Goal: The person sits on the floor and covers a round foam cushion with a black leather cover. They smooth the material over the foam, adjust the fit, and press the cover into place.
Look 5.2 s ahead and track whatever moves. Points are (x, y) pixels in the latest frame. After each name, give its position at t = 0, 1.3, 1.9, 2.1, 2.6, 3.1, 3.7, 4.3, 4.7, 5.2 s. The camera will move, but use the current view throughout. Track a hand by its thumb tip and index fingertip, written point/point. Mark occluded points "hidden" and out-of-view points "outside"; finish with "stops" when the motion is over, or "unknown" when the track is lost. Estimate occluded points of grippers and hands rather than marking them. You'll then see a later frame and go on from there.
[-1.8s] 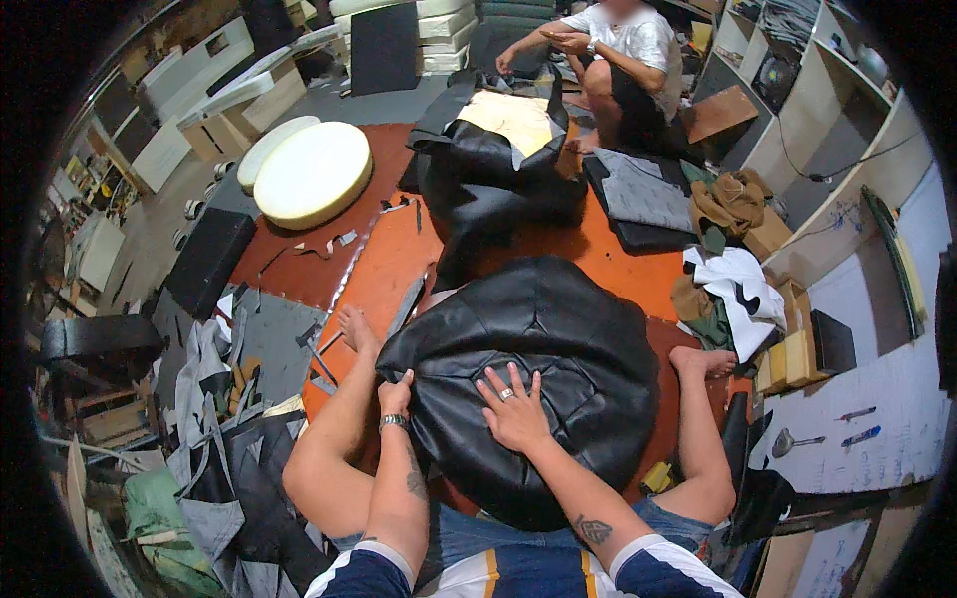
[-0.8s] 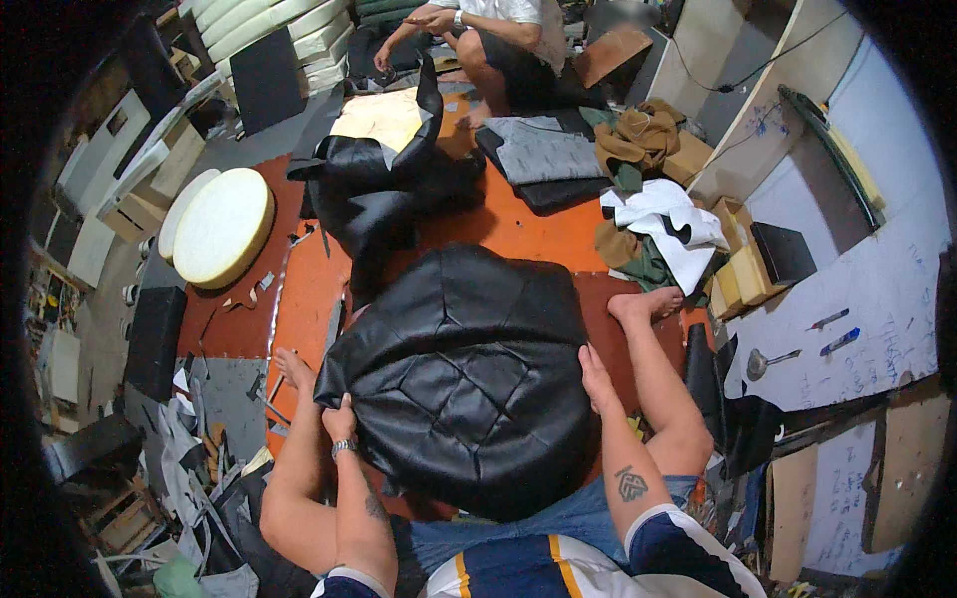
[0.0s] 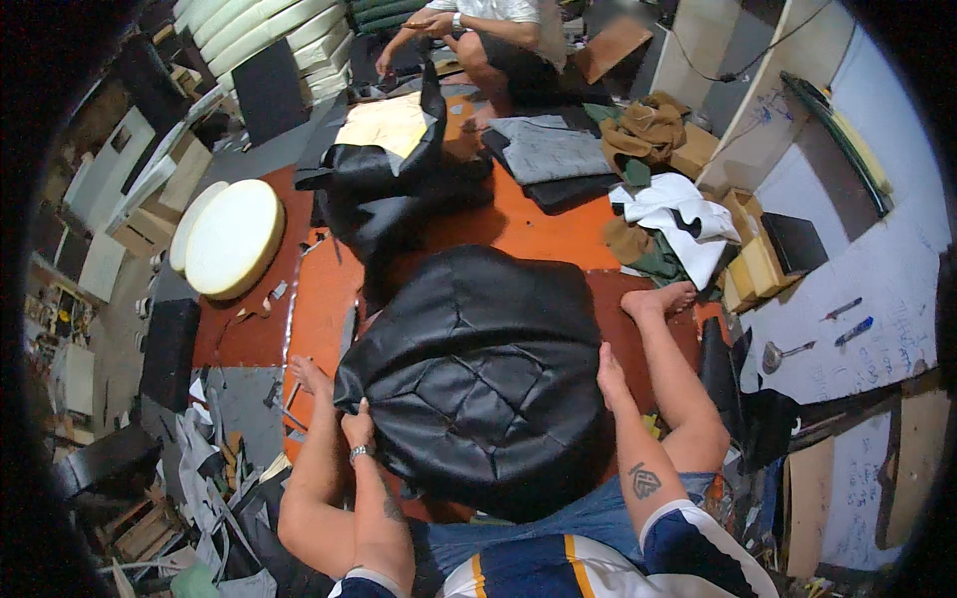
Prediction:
black leather cushion cover: (478, 381) (479, 381) (479, 380) (481, 381) (488, 368) (494, 355) (489, 366) (502, 369) (500, 371) (485, 364)
left hand: (366, 398)/(361, 408) (364, 398)/(361, 405) (360, 394)/(363, 402) (359, 390)/(361, 398) (490, 339)/(469, 311) (507, 357)/(496, 330) (499, 354)/(487, 331) (523, 365)/(488, 329) (526, 365)/(511, 334) (544, 376)/(526, 338)
right hand: (607, 341)/(600, 353) (603, 341)/(599, 348) (594, 343)/(595, 352) (599, 343)/(597, 357) (564, 450)/(569, 473) (582, 332)/(605, 337) (602, 351)/(595, 356) (620, 351)/(628, 350) (617, 361)/(625, 361) (583, 372)/(582, 375)

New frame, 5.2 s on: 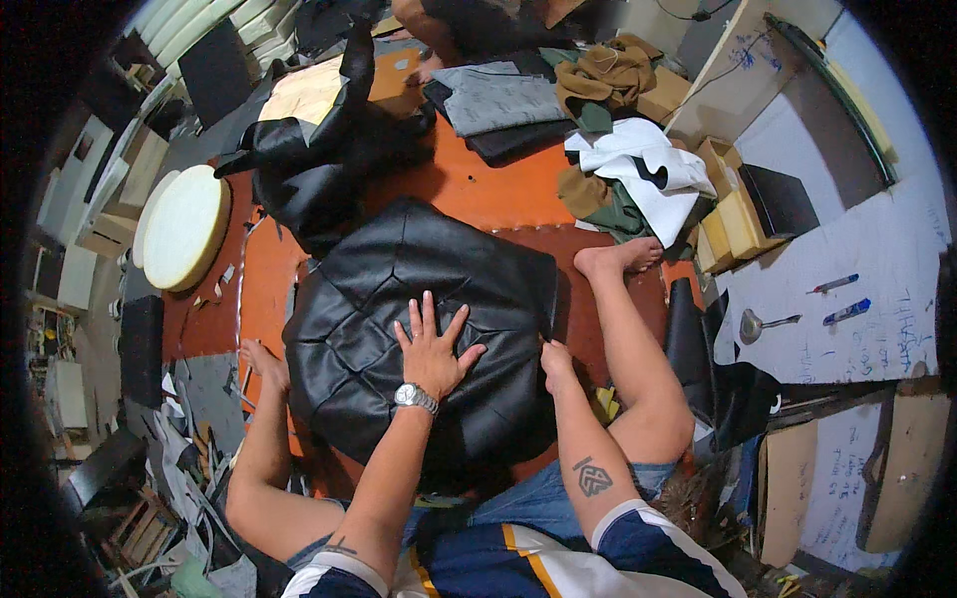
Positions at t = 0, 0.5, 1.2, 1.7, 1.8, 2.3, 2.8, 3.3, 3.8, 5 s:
black leather cushion cover: (425, 335) (421, 341) (418, 341) (418, 343) (418, 343) (413, 355) (423, 355) (427, 352) (426, 352) (419, 354)
left hand: (482, 348)/(462, 306) (488, 347)/(470, 306) (313, 329)/(312, 339) (311, 331)/(315, 334) (312, 343)/(315, 345) (316, 382)/(306, 404) (305, 385)/(305, 396) (316, 382)/(330, 392) stops
right hand: (537, 337)/(538, 340) (532, 315)/(551, 287) (414, 393)/(418, 318) (418, 394)/(423, 316) (416, 396)/(418, 321) (408, 394)/(412, 324) unknown

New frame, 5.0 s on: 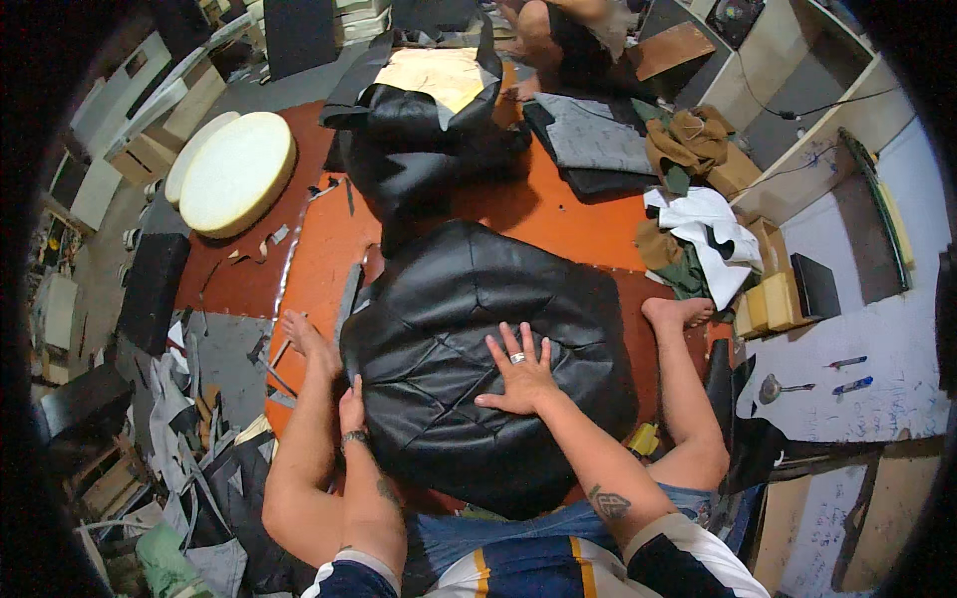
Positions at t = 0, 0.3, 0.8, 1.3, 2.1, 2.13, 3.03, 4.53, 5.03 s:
black leather cushion cover: (486, 365) (484, 363) (490, 371) (504, 366) (505, 375) (509, 374) (495, 371) stops
left hand: (355, 374)/(365, 384) (357, 373)/(368, 383) (358, 402)/(363, 410) (460, 392)/(461, 368) (479, 412)/(452, 363) (478, 409)/(451, 362) (461, 362)/(466, 356) (479, 374)/(462, 356) (479, 368)/(469, 355)

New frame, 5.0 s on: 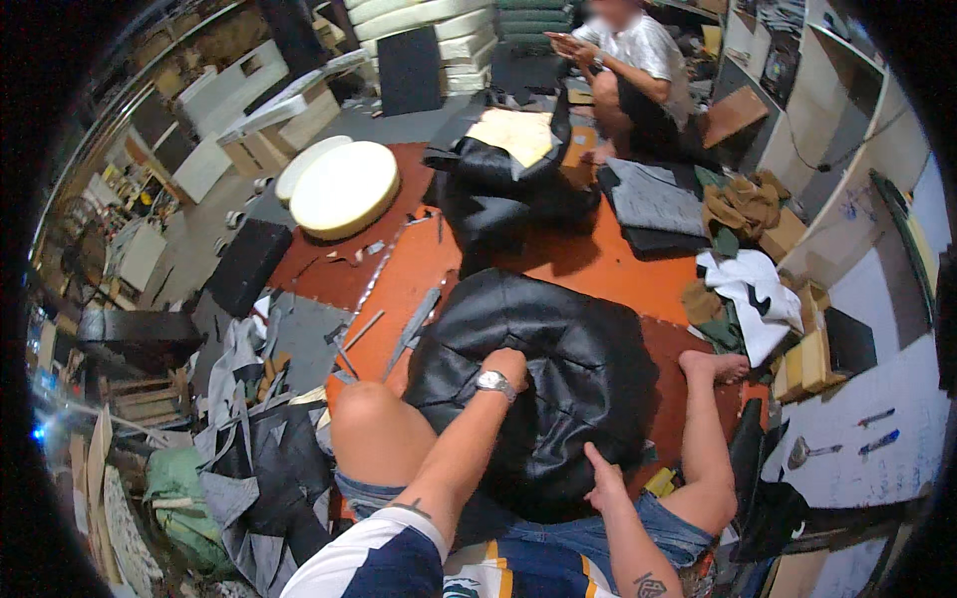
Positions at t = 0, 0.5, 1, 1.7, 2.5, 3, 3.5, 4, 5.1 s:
black leather cushion cover: (532, 389) (530, 383) (526, 379) (532, 383) (543, 364) (536, 363) (535, 368) stops
left hand: (520, 384)/(513, 372) (527, 390)/(519, 361) (527, 384)/(513, 359) (565, 410)/(513, 350) (559, 400)/(523, 346) (443, 357)/(419, 351) (446, 371)/(425, 345) (432, 360)/(428, 357) (494, 410)/(510, 390)
right hand: (586, 447)/(595, 452) (616, 411)/(656, 414) (618, 390)/(647, 386) (640, 406)/(641, 413) (589, 383)/(617, 365) (601, 382)/(642, 379) (607, 382)/(639, 381) (614, 383)/(637, 380) (513, 401)/(524, 371)

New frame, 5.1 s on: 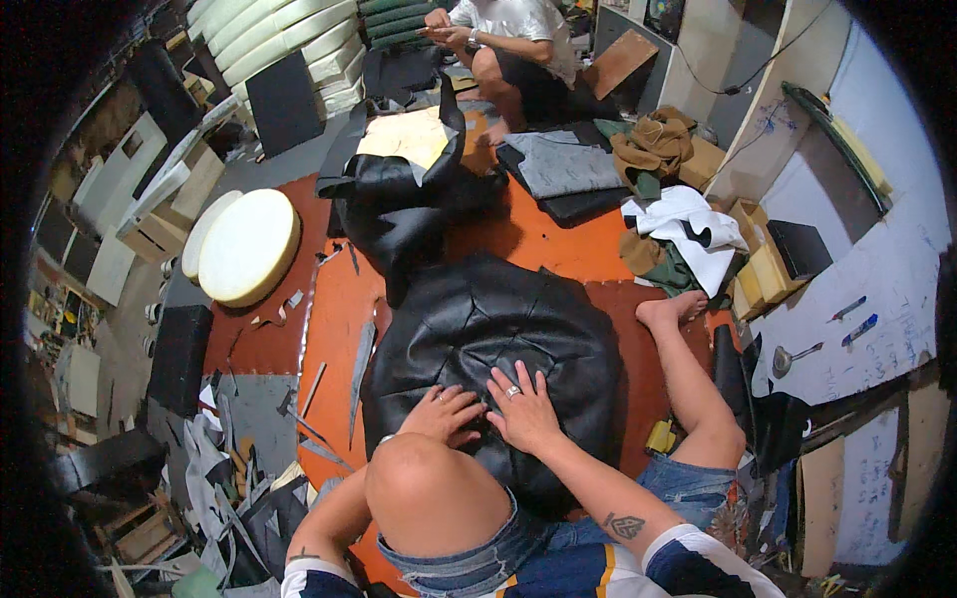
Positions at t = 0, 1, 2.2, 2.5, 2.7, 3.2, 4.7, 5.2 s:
black leather cushion cover: (496, 377) (492, 367) (498, 358) (506, 363) (509, 365) (499, 359) (486, 360) (476, 367)
left hand: (474, 430)/(483, 405) (450, 415)/(452, 402) (503, 385)/(458, 379) (502, 385)/(455, 380) (501, 385)/(454, 380) (571, 371)/(579, 338) (365, 368)/(354, 374) (387, 414)/(375, 415)
right hand: (489, 415)/(489, 380) (504, 401)/(496, 371) (621, 346)/(627, 357) (628, 351)/(618, 364) (641, 346)/(637, 364) (606, 360)/(610, 377) (590, 347)/(607, 348) (599, 342)/(615, 343)

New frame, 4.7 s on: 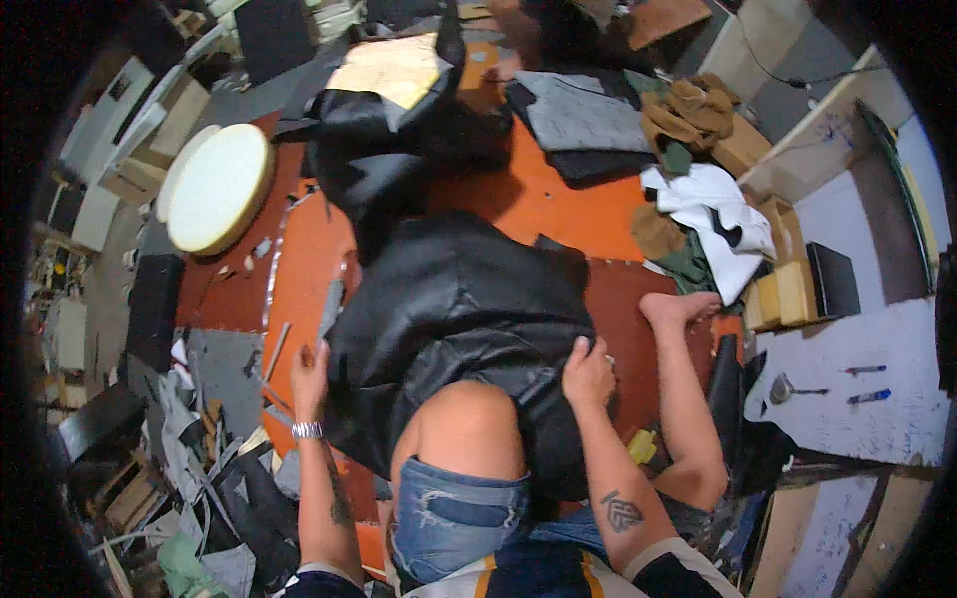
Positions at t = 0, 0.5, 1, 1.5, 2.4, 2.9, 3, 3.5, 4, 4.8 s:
left hand: (326, 340)/(317, 342) (350, 388)/(339, 385) (341, 379)/(327, 387) (337, 368)/(329, 372) (341, 365)/(334, 366) (342, 366)/(339, 375) (341, 364)/(341, 373) (343, 365)/(340, 369) (337, 367)/(324, 362) (340, 364)/(332, 364)
right hand: (582, 339)/(601, 339) (593, 335)/(611, 335) (593, 335)/(611, 333) (592, 337)/(609, 337) (586, 334)/(600, 327) (589, 335)/(600, 327) (590, 335)/(602, 327) (589, 335)/(601, 327) (584, 335)/(599, 330) (602, 357)/(598, 355)

